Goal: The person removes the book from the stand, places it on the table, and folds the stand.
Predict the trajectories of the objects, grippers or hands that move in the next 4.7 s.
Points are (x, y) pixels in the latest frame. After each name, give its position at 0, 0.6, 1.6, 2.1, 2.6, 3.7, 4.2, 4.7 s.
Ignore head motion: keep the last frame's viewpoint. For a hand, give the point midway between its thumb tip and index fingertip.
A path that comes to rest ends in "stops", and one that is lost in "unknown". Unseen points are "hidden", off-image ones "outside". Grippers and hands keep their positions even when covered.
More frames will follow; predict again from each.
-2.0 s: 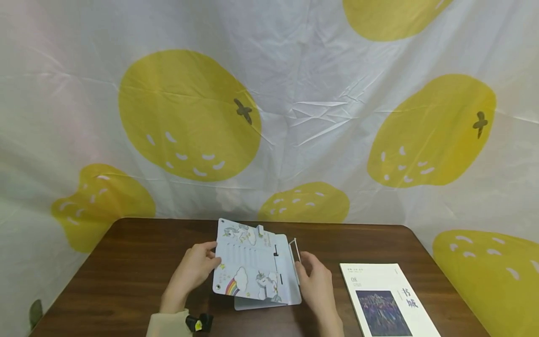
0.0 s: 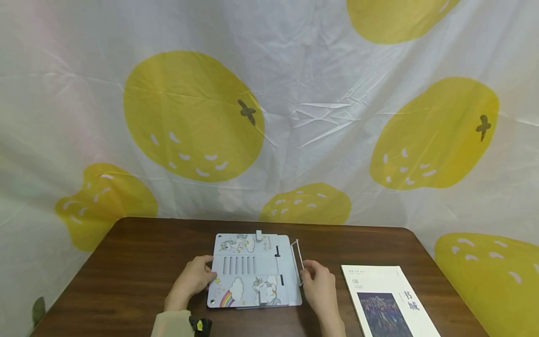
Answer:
right hand: (304, 261) (303, 263) (297, 267) (295, 266) (293, 267) (286, 271) (292, 273) (286, 278)

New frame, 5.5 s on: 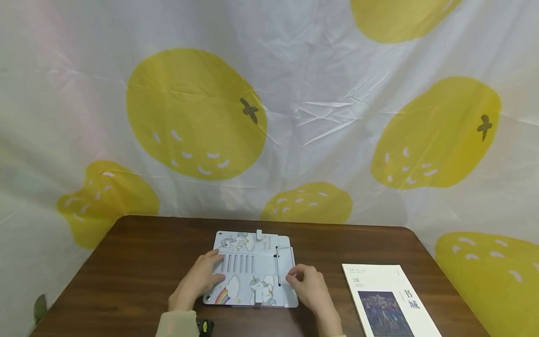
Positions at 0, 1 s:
right hand: (289, 270) (278, 242)

